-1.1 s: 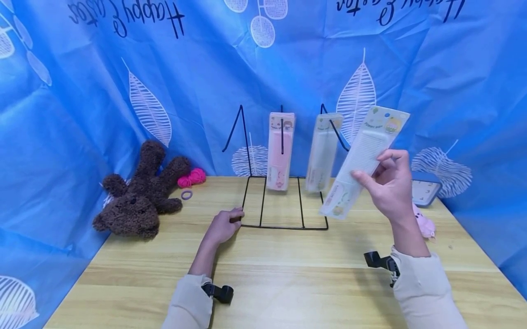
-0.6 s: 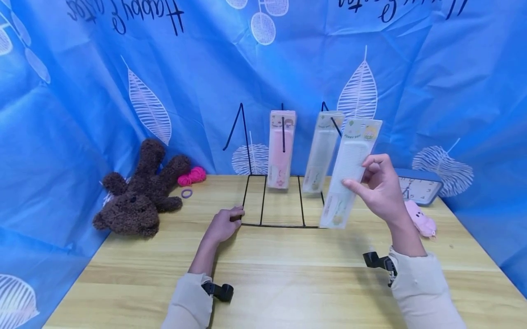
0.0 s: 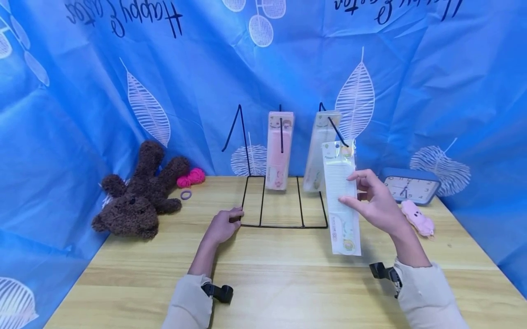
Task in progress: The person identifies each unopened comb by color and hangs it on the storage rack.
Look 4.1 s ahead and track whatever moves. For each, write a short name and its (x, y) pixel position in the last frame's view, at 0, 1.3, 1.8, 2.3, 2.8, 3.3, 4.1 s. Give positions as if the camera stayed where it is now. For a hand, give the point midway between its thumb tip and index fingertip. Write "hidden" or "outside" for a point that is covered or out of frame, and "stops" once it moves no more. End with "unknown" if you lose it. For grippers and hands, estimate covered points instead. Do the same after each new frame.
pale green packaged comb: (342, 197) (355, 202) (356, 200) (355, 199) (346, 200) (335, 193) (326, 166)
right hand: (347, 192) (361, 197) (361, 194) (360, 191) (351, 191) (339, 182) (333, 161)

